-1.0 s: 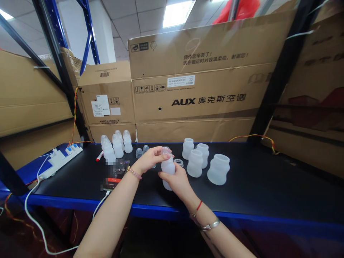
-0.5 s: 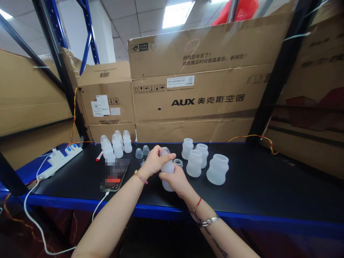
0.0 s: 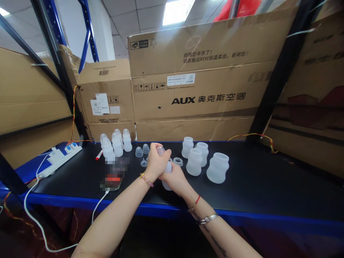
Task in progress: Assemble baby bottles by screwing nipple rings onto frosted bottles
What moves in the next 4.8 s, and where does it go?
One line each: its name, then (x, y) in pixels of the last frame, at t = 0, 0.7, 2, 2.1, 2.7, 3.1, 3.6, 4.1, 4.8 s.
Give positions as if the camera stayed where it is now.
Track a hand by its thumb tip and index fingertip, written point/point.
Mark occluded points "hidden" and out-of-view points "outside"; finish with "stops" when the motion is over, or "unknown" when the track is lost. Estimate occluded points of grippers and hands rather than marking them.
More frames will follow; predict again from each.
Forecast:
frosted baby bottle: (167, 176) (165, 175) (178, 179) (178, 178) (175, 177) (176, 177) (175, 177) (173, 174) (174, 174)
clear dome bottle cap: (162, 151) (158, 149) (154, 147) (154, 149) (153, 150) stops
right hand: (157, 175)/(159, 169) (158, 177)/(159, 171) (170, 177)/(173, 172) (170, 177)/(172, 172) (168, 176)/(170, 170) (167, 176)/(169, 168) (167, 175)/(166, 166) (165, 174)/(165, 165) (166, 173)/(168, 167)

